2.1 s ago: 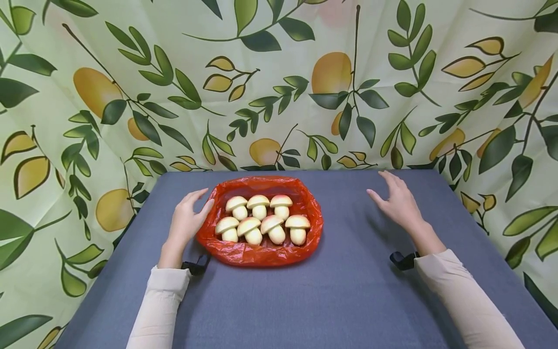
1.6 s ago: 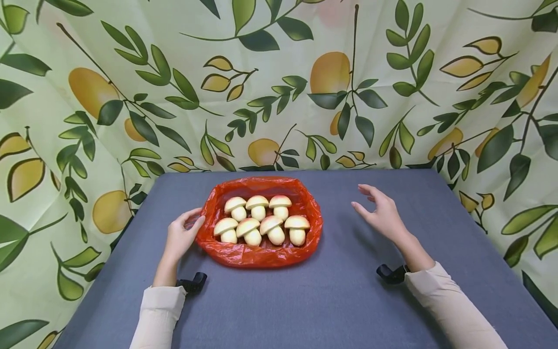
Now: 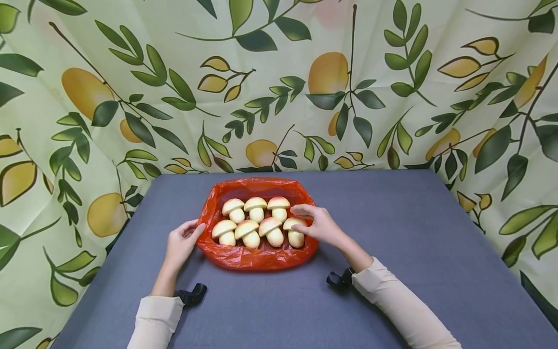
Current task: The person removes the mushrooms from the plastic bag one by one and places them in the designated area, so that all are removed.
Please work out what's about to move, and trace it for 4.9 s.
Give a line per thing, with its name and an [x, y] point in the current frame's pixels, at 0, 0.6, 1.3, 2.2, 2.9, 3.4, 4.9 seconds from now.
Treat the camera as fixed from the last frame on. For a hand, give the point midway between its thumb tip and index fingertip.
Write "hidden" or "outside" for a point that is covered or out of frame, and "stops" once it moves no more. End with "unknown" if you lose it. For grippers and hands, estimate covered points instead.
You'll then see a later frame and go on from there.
cream mushroom with reddish cap: [296, 231] [295, 230] [294, 230] [298, 219] [309, 209] [320, 203] [331, 203]
right hand: [294, 220] [295, 225] [295, 226] [299, 213] [312, 204] [324, 196] [335, 198]

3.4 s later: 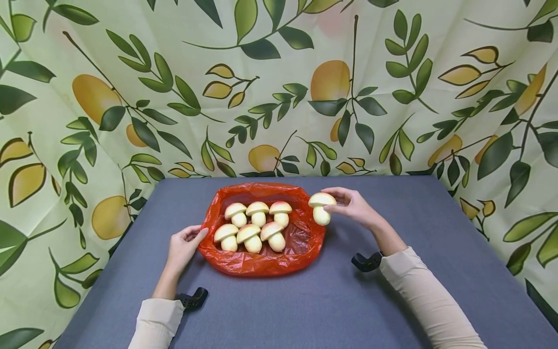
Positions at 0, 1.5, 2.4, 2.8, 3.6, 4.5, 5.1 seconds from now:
cream mushroom with reddish cap: [322, 207] [333, 208] stops
right hand: [326, 201] [337, 203] [336, 203] [338, 204] [338, 200] [337, 195] [323, 201]

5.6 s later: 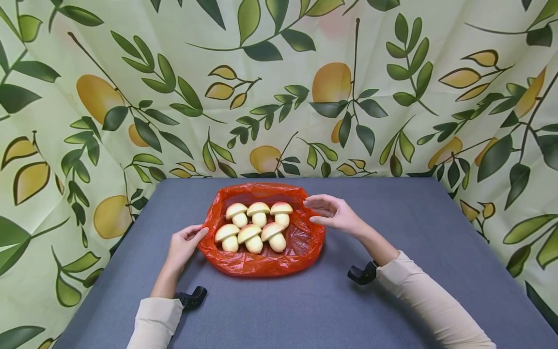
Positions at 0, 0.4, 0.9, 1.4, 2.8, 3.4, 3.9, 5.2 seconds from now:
cream mushroom with reddish cap: [274, 236] [274, 236] [274, 236] [274, 236] [275, 242] [276, 239] [278, 234] [298, 223]
right hand: [311, 211] [298, 222] [284, 231] [278, 229] [273, 240] [274, 236] [277, 230] [299, 218]

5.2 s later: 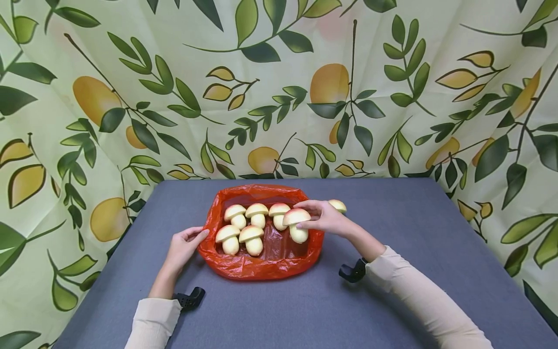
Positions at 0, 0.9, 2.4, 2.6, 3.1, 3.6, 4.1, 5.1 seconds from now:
cream mushroom with reddish cap: [297, 224] [321, 218] [350, 208] [352, 208] [358, 209] [360, 210] stops
right hand: [297, 219] [323, 213] [353, 203] [355, 203] [361, 202] stops

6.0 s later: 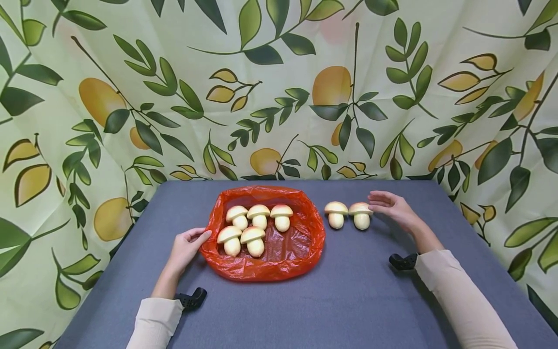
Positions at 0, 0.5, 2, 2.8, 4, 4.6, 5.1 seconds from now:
right hand: [374, 200] [365, 198] [327, 220] [300, 236] [266, 240] [256, 237] [255, 241]

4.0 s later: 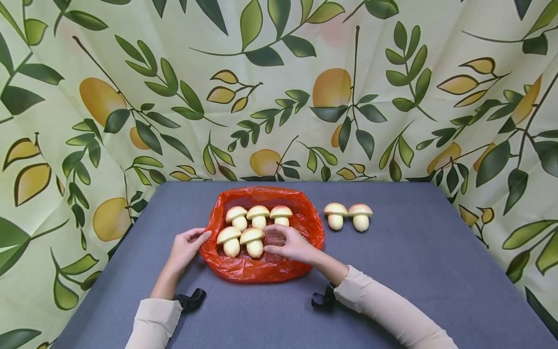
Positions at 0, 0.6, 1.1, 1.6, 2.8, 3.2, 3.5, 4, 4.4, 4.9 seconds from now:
cream mushroom with reddish cap: [253, 241] [252, 242] [253, 245] [253, 245] [260, 241] [268, 240] [273, 240] [286, 233] [298, 226] [311, 223]
right hand: [265, 241] [255, 238] [254, 242] [254, 242] [262, 236] [268, 235] [272, 235] [288, 227] [300, 221] [313, 219]

